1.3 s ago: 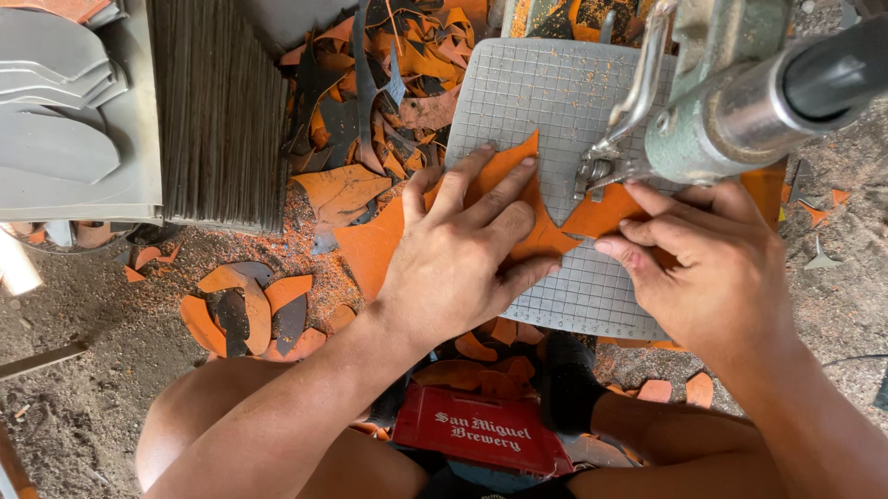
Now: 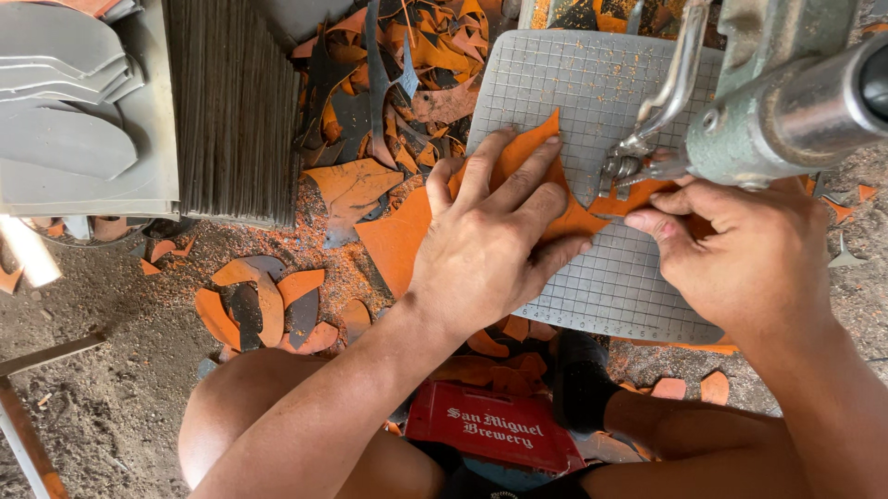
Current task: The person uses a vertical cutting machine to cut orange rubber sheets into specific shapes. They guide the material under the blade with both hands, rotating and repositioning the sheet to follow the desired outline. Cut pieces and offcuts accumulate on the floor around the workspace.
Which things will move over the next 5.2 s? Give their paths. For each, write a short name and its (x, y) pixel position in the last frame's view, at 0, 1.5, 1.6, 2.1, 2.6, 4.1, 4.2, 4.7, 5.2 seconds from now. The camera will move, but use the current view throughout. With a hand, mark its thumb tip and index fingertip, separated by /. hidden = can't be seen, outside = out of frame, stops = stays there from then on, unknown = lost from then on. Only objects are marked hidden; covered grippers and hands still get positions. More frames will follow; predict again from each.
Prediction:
large orange rubber sheet: (472, 215) (485, 213) (501, 216) (516, 227) (520, 224) (521, 167) (520, 166) (516, 179) (511, 183)
orange rubber cutout: (645, 202) (673, 257) (658, 347) hidden hidden hidden hidden hidden hidden
small triangular orange scrap: hidden (601, 216) (601, 216) (610, 249) hidden hidden hidden hidden hidden
left hand: (584, 252)/(555, 206) (538, 278)/(547, 226) (524, 300)/(557, 242) (515, 316)/(563, 254) (533, 302)/(570, 237) (563, 225)/(571, 165) (571, 226)/(570, 169) (576, 225)/(565, 174) (578, 267)/(564, 180)
right hand: (637, 216)/(656, 198) (655, 296)/(686, 268) (657, 311)/(661, 266) (665, 300)/(634, 241) (705, 237)/(723, 216) (644, 209)/(651, 189) (637, 198)/(648, 182) (630, 204)/(639, 182) (632, 209)/(636, 178)

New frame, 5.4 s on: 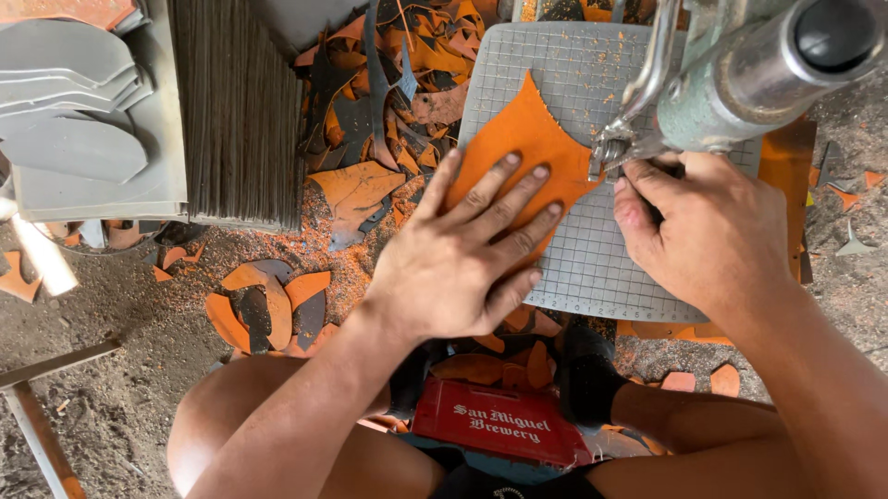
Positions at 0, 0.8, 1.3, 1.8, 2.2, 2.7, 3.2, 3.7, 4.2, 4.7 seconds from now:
large orange rubber sheet: (511, 177) (524, 211) (573, 244) (608, 268) (608, 256) (607, 252) (607, 247) (622, 239) (636, 226) (641, 213)
left hand: (540, 274)/(552, 208) (597, 287)/(561, 214) (655, 353)/(585, 241) (537, 293)/(557, 238) (536, 282)/(556, 222) (534, 282)/(558, 223) (538, 281)/(557, 220) (551, 271)/(564, 214) (557, 263)/(566, 202) (566, 259)/(567, 197)
right hand: (621, 192)/(630, 165) (621, 190)/(629, 161) (632, 213)/(651, 173) (584, 344)/(625, 229) (584, 314)/(625, 223) (578, 317)/(624, 223) (583, 308)/(625, 218) (603, 301)/(632, 212) (612, 292)/(638, 199) (626, 283)/(644, 189)

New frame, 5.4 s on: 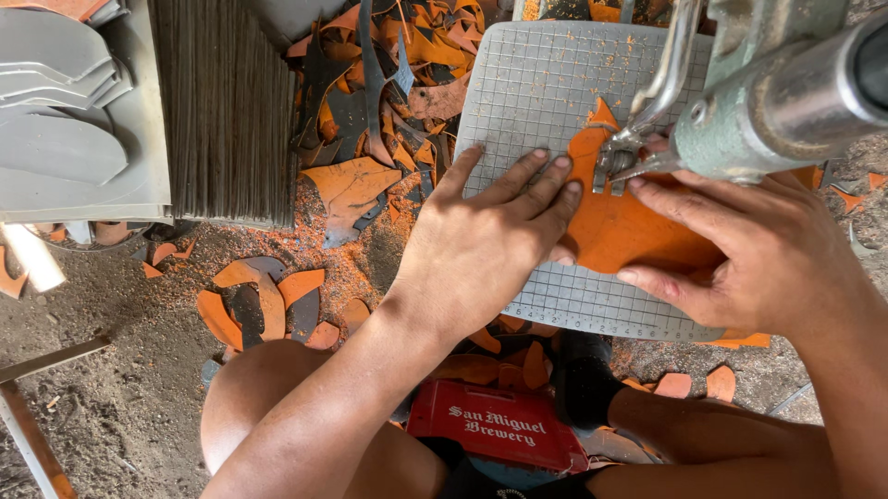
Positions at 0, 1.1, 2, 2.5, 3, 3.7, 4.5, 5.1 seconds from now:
large orange rubber sheet: (652, 215) (654, 179) (626, 129) (612, 113) (598, 93) (596, 80) (545, 102) (530, 107)
left hand: (566, 257)/(566, 190) (580, 237)/(568, 166) (517, 189)/(553, 156) (517, 191)/(540, 166) (549, 206)/(522, 196) (558, 211)/(558, 153) (592, 232)/(558, 172) (574, 225)/(552, 172)
right hand: (626, 282)/(644, 192) (648, 246)/(684, 170) (659, 181)/(700, 148) (692, 140)/(729, 101) (695, 108)/(713, 48) (678, 78)/(690, 31) (612, 256)/(622, 228) (627, 230)/(639, 213)

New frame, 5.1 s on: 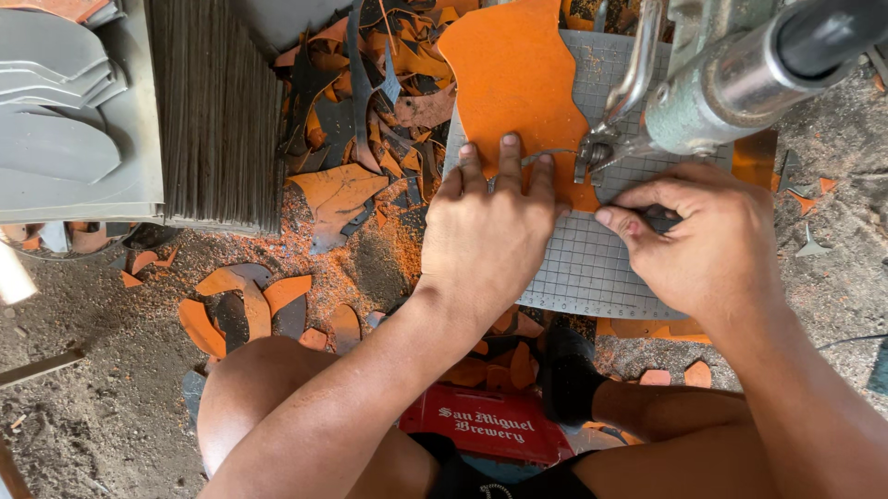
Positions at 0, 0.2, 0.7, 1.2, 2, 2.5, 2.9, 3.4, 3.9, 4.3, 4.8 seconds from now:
large orange rubber sheet: (516, 97) (512, 95) (504, 85) (500, 79) (497, 56) (587, 34) (632, 67) (676, 192) (656, 173) (655, 164) (654, 163)
rounded orange rubber cutout: hidden hidden hidden hidden (555, 135) (529, 196) hidden hidden hidden hidden hidden
left hand: (558, 207)/(537, 157) (559, 204)/(535, 157) (567, 195)/(534, 147) (567, 181)/(529, 139) (555, 175)/(529, 123) (506, 122)/(558, 44) (519, 130)/(617, 78) (571, 243)/(561, 226) (537, 190)/(537, 178) (543, 180)/(545, 168) (544, 152)/(550, 146)
right hand: (607, 211)/(618, 195) (609, 203)/(620, 187) (618, 193)/(628, 177) (616, 172)/(631, 168) (637, 165)/(677, 180) (506, 301)/(543, 234) (701, 153)/(707, 132) (650, 260)/(670, 178) (615, 219)/(650, 144) (622, 212)/(660, 142) (617, 209)/(662, 145)

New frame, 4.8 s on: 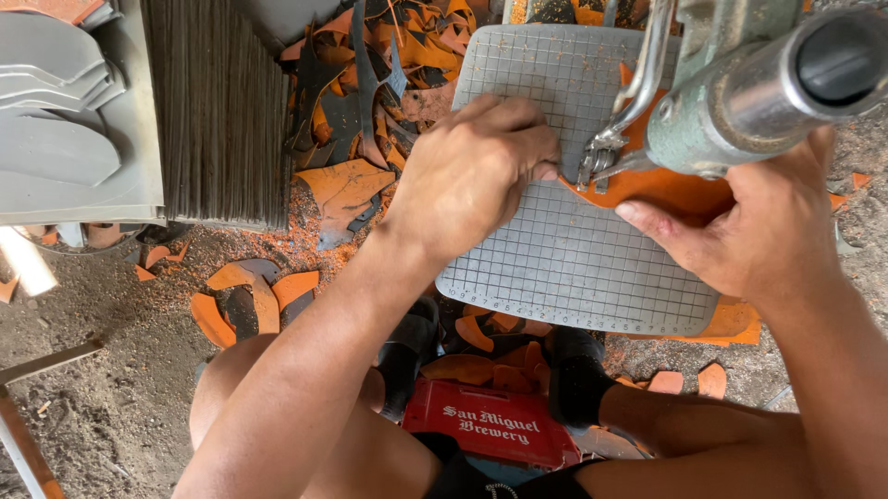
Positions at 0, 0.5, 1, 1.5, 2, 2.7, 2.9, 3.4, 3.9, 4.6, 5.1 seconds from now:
large orange rubber sheet: (659, 173) (663, 183) (656, 199) (660, 223) (648, 243) (591, 269) (589, 262) (586, 255) (584, 248) (582, 233) (583, 225)
left hand: (543, 162)/(550, 156) (553, 135)/(544, 128) (558, 128)/(548, 115) (554, 119)/(559, 107) (511, 102)/(526, 92) (575, 338)/(553, 249) (589, 329)/(555, 245) (592, 319)/(557, 240) (590, 313)/(556, 232) (584, 294)/(556, 213) (583, 283)/(559, 200)
right hand: (621, 219)/(669, 153) (612, 217)/(671, 140) (600, 218)/(719, 155) (612, 201)/(702, 180) (620, 213)/(697, 170) (634, 333)/(636, 253) (657, 316)/(643, 251) (675, 296)/(646, 241) (657, 292)/(640, 236) (650, 275)/(641, 223) (648, 262)/(642, 210)

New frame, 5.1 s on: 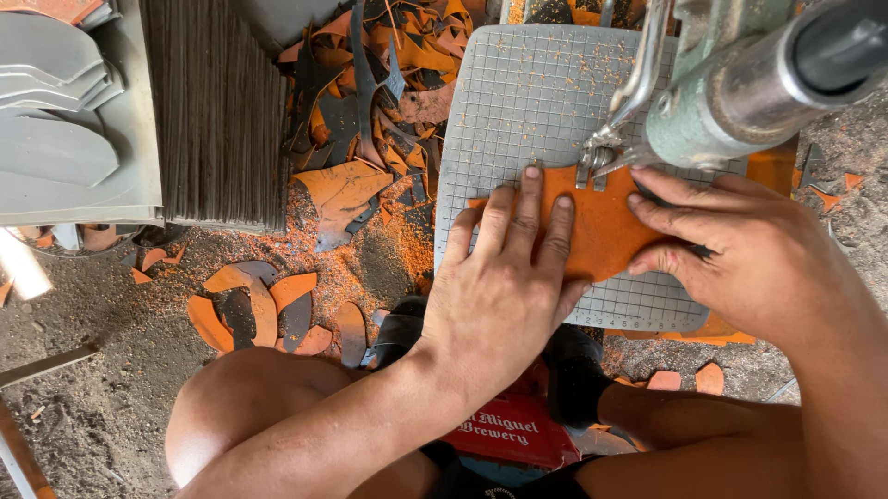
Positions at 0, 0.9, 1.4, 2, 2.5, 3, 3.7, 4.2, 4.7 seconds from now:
large orange rubber sheet: (583, 225) (581, 195) (579, 182) (580, 163) (579, 146) (586, 134) (606, 118) (616, 109) (632, 119)
left hand: (583, 283)/(559, 200) (568, 256)/(554, 176) (559, 242)/(551, 164) (553, 222)/(548, 151) (544, 200)/(549, 134) (543, 180)/(543, 111) (554, 147)/(554, 69) (561, 131)/(554, 75) (564, 124)/(599, 122)
right hand: (648, 262)/(642, 210) (626, 246)/(638, 183) (622, 234)/(642, 172) (604, 228)/(637, 168) (615, 221)/(640, 172) (657, 206)/(646, 173) (659, 211)/(657, 171) (663, 211)/(658, 186) (642, 234)/(657, 197)

